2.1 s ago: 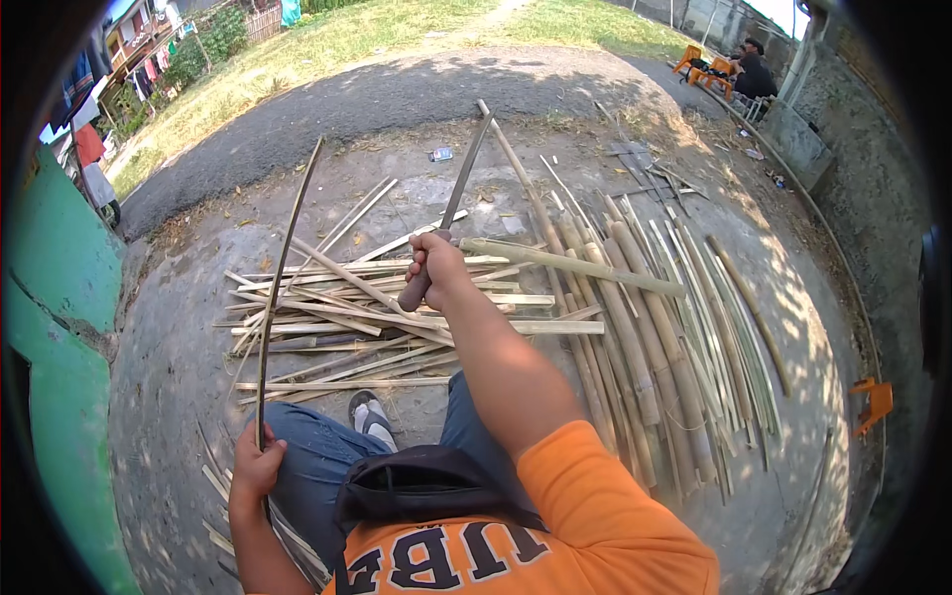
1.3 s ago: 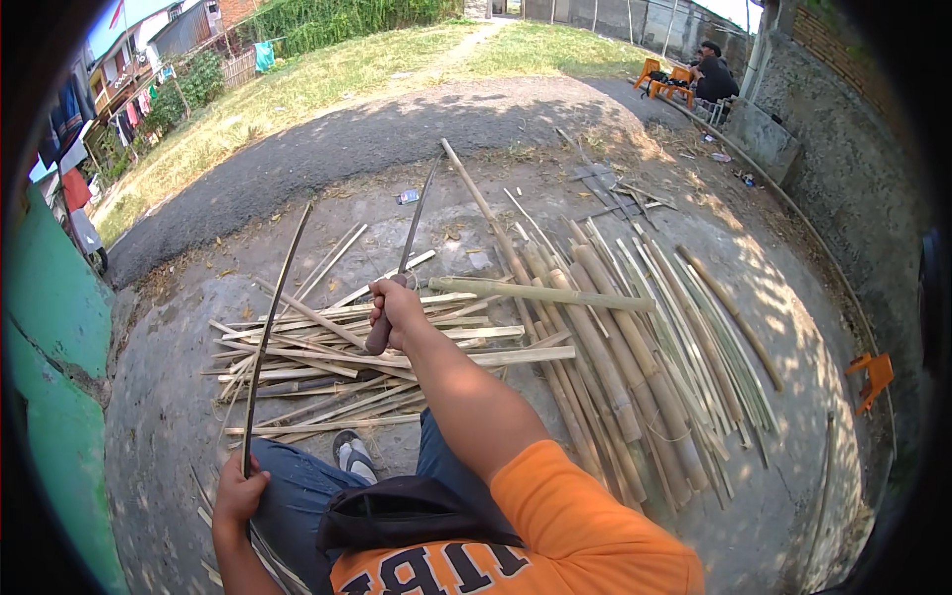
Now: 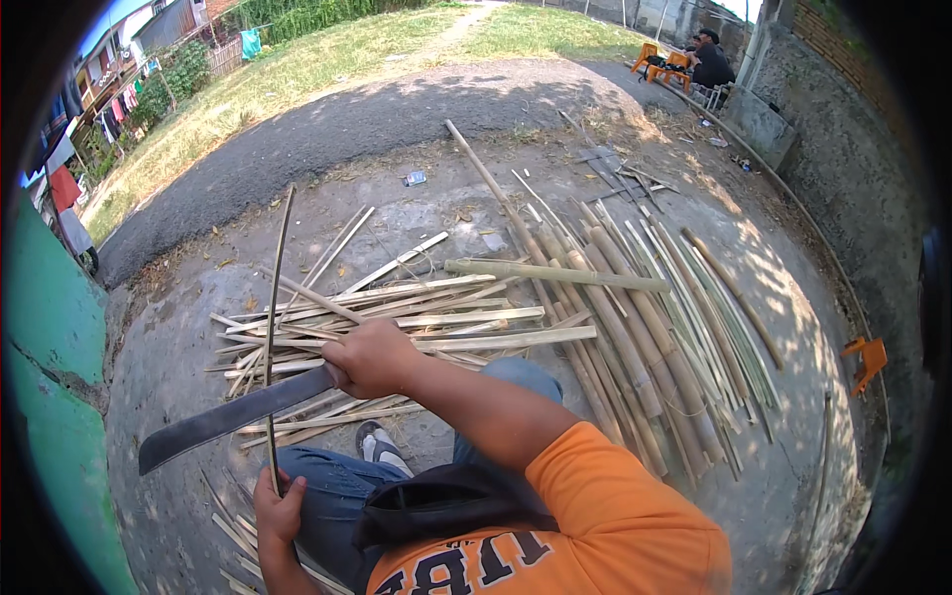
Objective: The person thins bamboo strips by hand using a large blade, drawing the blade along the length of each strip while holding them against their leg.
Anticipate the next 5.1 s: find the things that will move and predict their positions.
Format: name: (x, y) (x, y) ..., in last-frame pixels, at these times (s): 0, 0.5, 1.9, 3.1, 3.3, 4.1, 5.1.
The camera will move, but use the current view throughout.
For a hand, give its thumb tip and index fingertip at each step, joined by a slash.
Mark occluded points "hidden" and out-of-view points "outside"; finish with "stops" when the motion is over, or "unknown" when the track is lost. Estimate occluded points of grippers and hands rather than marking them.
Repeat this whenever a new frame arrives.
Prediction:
machete: (260, 405) (266, 408) (262, 414) (263, 397) (263, 372) (262, 403) (267, 306)
flat bamboo strip with a dark side: (269, 350) (278, 347) (277, 388) (287, 374) (286, 378) (289, 374) (296, 377)
right hand: (346, 365)/(348, 357) (344, 382)/(345, 374) (342, 375)/(348, 368) (354, 364)/(358, 357) (356, 354)/(360, 347) (349, 363)/(355, 360) (358, 325)/(363, 317)

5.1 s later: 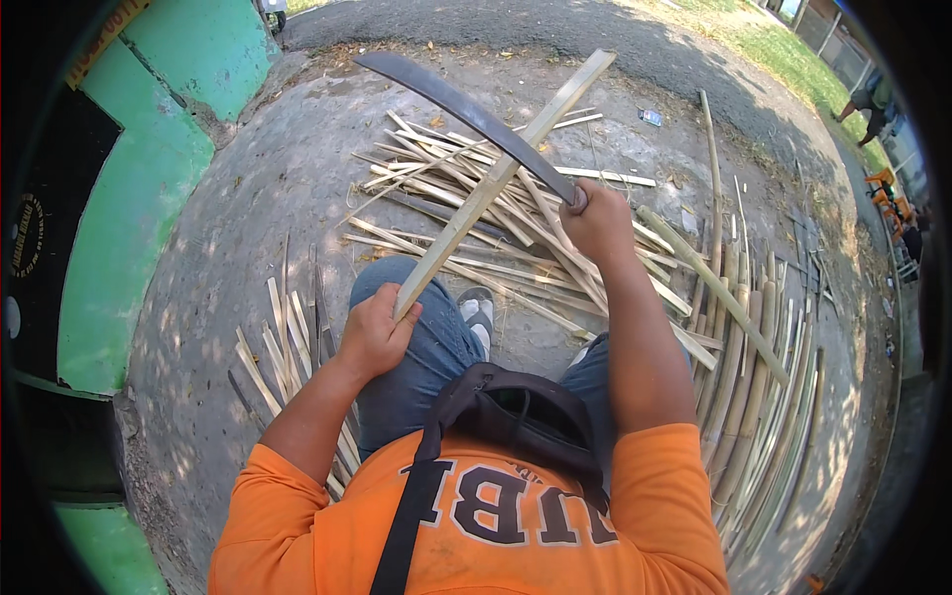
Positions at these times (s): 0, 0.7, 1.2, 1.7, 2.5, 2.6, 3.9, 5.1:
machete: (488, 125) (539, 101) (535, 108) (494, 138) (502, 133) (502, 131) (419, 223) (425, 205)
flat bamboo strip with a dark side: (476, 205) (496, 209) (490, 196) (440, 183) (441, 237) (438, 233) (463, 204) (463, 205)
left hand: (420, 301)/(407, 294) (421, 308)/(410, 300) (423, 306)/(407, 291) (389, 321)/(374, 307) (388, 352)/(390, 341) (388, 350)/(390, 340) (434, 302)/(414, 300) (454, 291)/(430, 288)
right hand: (567, 200)/(575, 197) (589, 197)/(599, 198) (590, 191)/(605, 182) (569, 205)/(586, 181) (580, 205)/(588, 176) (579, 204)/(588, 175) (525, 252)/(529, 237) (525, 237)/(531, 235)

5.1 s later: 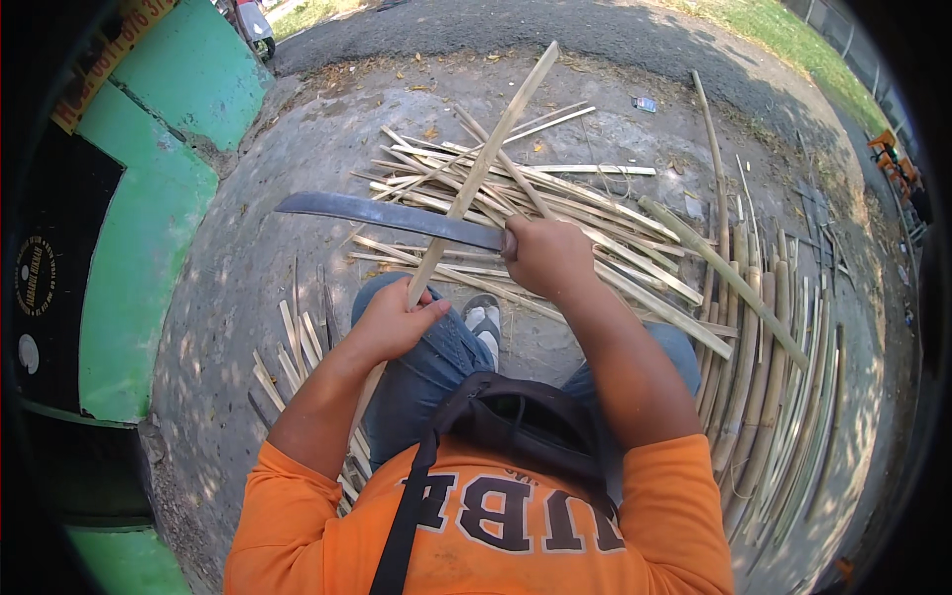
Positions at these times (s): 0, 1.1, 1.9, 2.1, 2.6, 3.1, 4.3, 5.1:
machete: (414, 220) (447, 161) (435, 187) (436, 177) (448, 169) (469, 147) (431, 185) (496, 128)
flat bamboo strip with a dark side: (452, 217) (471, 212) (460, 208) (457, 209) (460, 217) stops
left hand: (450, 303)/(428, 302) (441, 314)/(417, 312) (407, 292)/(391, 303) (405, 293)/(391, 302) (410, 293)/(395, 308) (404, 303)/(389, 314) (399, 312)/(388, 323) (387, 320)/(378, 326)
right hand: (516, 244)/(523, 240) (546, 218)/(551, 216) (539, 223)/(543, 221) (542, 218)/(547, 216) (537, 217)/(548, 217) (552, 211)/(557, 208) (540, 219)/(546, 220) (574, 194)/(578, 198)

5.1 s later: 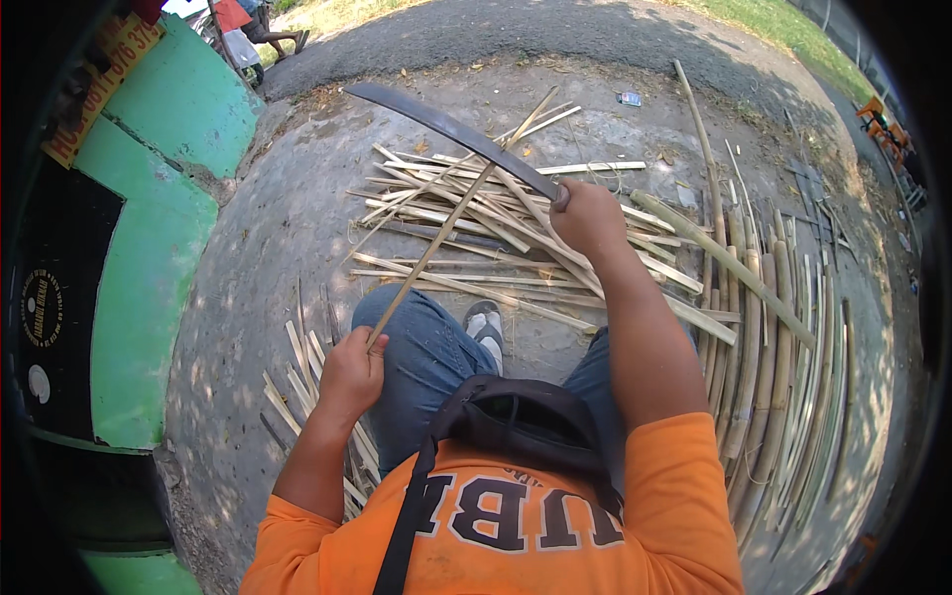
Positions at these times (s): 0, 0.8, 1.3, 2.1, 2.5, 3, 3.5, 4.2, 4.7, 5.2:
machete: (470, 138) (415, 193) (452, 163) (430, 194) (448, 147) (484, 123) (500, 117) (562, 95) (550, 116) (612, 105)
flat bamboo strip with a dark side: (442, 235) (430, 238) (434, 244) (433, 243) (433, 247) (435, 247) (436, 245) (457, 230) (404, 232) (323, 342)
left hand: (382, 333)/(374, 340) (376, 339)/(368, 345) (379, 344)/(370, 350) (372, 348)/(364, 352) (376, 351)/(369, 356) (373, 355)/(366, 361) (368, 360)/(362, 368) (375, 366)/(368, 373) (354, 354)/(349, 366) (323, 399)/(316, 408)
right hand: (552, 194)/(557, 197) (523, 220)/(529, 220) (549, 209)/(551, 207) (543, 204)/(548, 205) (546, 196)/(550, 199) (565, 188)/(569, 191) (580, 180)/(583, 188) (600, 177)/(600, 182) (597, 186)/(598, 185) (617, 180)/(620, 184)

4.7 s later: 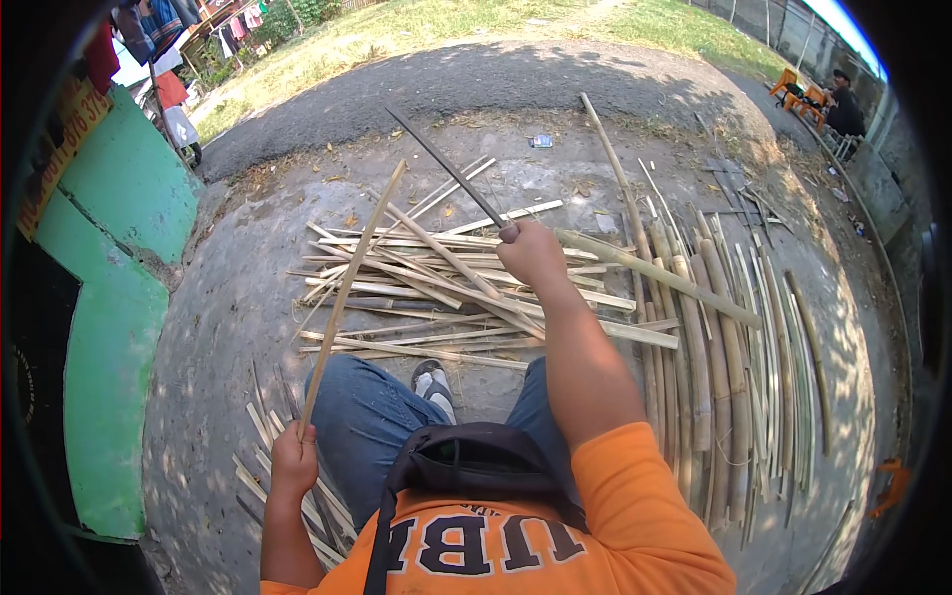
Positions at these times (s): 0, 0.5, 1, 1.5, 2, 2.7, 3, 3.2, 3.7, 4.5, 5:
machete: (458, 177) (514, 155) (467, 186) (483, 216) (503, 276) (528, 304) (532, 293) (531, 296) (536, 288) (546, 251) (533, 218)
flat bamboo strip with a dark side: (339, 305) (284, 415) (304, 487) (318, 477) (311, 435) (295, 369) stops
long pale bamboo strip: hidden hidden hidden hidden (422, 309) (422, 309) (422, 309) (422, 309) (422, 309) (396, 318) (344, 325)
left hand: (312, 421)/(310, 434) (293, 469)/(287, 479) (327, 520)/(318, 527) (331, 495)/(316, 499) (345, 424)/(342, 422) (390, 339)/(385, 335) (404, 326)/(398, 313) (411, 328)/(404, 313) (408, 326)/(402, 303) (385, 327)/(383, 318) (339, 340)/(332, 338)
right hand: (509, 234)/(511, 233) (528, 225)/(533, 228) (504, 251)/(510, 249) (542, 250)/(551, 237) (561, 300)/(562, 283) (583, 307)/(586, 284) (585, 299)/(588, 280) (582, 301)/(585, 283) (574, 298)/(581, 282) (585, 276)/(590, 255) (576, 258)/(586, 236)

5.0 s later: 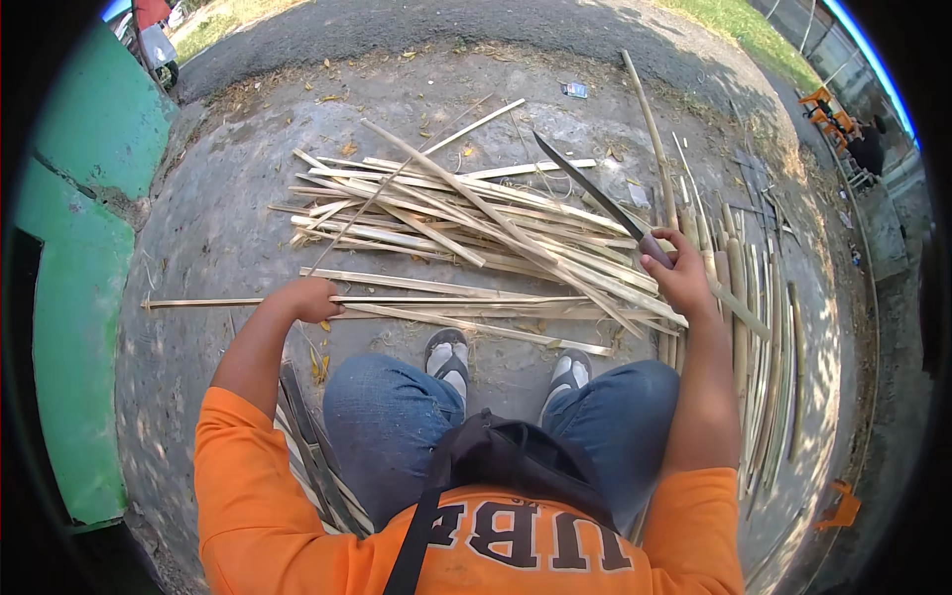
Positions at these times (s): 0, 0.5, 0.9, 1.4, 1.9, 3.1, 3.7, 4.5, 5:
machete: (602, 198) (618, 109) (580, 141) (386, 305) (370, 270) (385, 266) (413, 196) (401, 232) (426, 191)
long pale bamboo strip: (357, 300) (284, 341) (320, 372) (429, 310) (465, 306) (494, 306) (465, 298) (490, 321) (458, 304)
left hand: (342, 309)/(331, 304) (237, 344)/(226, 342) (279, 424)/(266, 431) (379, 390)/(363, 388) (419, 391)/(389, 390) (430, 413)/(396, 413) (415, 422)/(384, 426) (422, 429)/(389, 428) (415, 417)/(383, 418)
right hand: (646, 258)/(656, 233) (653, 207)/(663, 188) (615, 231)/(625, 225) (513, 303)/(527, 289) (506, 283)/(518, 276) (537, 264)/(548, 264) (549, 249)/(559, 246) (550, 262)/(559, 257) (546, 265)/(558, 254)

